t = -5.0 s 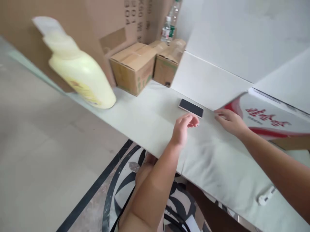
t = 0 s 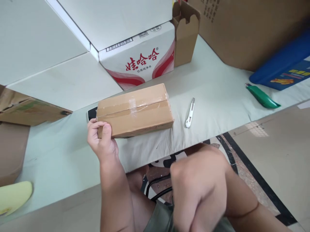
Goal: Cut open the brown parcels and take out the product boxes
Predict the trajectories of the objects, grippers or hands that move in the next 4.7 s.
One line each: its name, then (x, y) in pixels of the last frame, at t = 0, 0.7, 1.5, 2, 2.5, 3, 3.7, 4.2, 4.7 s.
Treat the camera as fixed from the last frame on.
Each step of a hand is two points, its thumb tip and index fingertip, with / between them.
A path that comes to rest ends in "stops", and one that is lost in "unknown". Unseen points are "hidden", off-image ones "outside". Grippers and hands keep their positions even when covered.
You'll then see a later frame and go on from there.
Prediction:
brown parcel with clear tape: (135, 111) (136, 113) (151, 118) (149, 120) (148, 120) (149, 118) (150, 117) (151, 119) (153, 119)
white utility knife: (190, 113) (189, 110) (177, 118) (179, 131) (169, 141) (171, 145) (176, 141) (233, 116) hidden
left hand: (110, 122)/(103, 129) (111, 128)/(104, 132) (131, 141)/(129, 139) (128, 143)/(130, 129) (128, 144)/(129, 131) (127, 142)/(129, 129) (127, 141)/(129, 128) (126, 140)/(122, 125) (124, 139)/(115, 126)

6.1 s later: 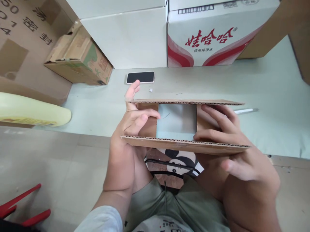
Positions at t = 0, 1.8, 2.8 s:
brown parcel with clear tape: (182, 126) (189, 122) (175, 120)
pale blue product box: (177, 121) (177, 121) (168, 120)
left hand: (147, 119)/(153, 118) (134, 131)/(140, 120) (136, 124)/(131, 121)
right hand: (218, 169)/(194, 142) (177, 168)/(171, 156) (158, 150)/(173, 139)

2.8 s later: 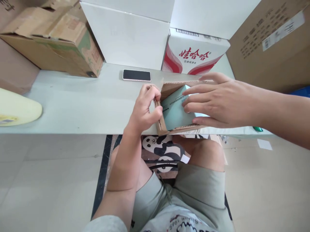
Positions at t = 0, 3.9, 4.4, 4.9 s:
brown parcel with clear tape: (183, 108) (210, 94) stops
pale blue product box: (178, 108) (188, 175) (189, 179) outside
left hand: (161, 107)/(156, 105) (170, 170)/(167, 162) unknown
right hand: (190, 120)/(192, 117) (216, 179)/(207, 152) (226, 211)/(223, 169) outside

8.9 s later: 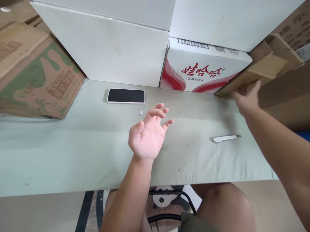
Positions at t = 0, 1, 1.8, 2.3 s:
brown parcel with clear tape: (252, 74) hidden (235, 101) (235, 101)
brown parcel with coconut print: (36, 74) outside outside (171, 165)
left hand: (141, 119)/(160, 120) outside outside (134, 156)/(136, 140)
right hand: (229, 98)/(251, 83) outside (118, 124)/(125, 122) (221, 151)/(223, 142)

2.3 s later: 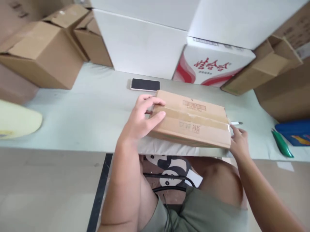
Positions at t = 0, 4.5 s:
white utility knife: (235, 123) (253, 145)
brown parcel with coconut print: (190, 120) (256, 117)
left hand: (166, 113)/(164, 106) (189, 125)/(181, 110)
right hand: (224, 131)/(226, 125) (254, 149)/(271, 162)

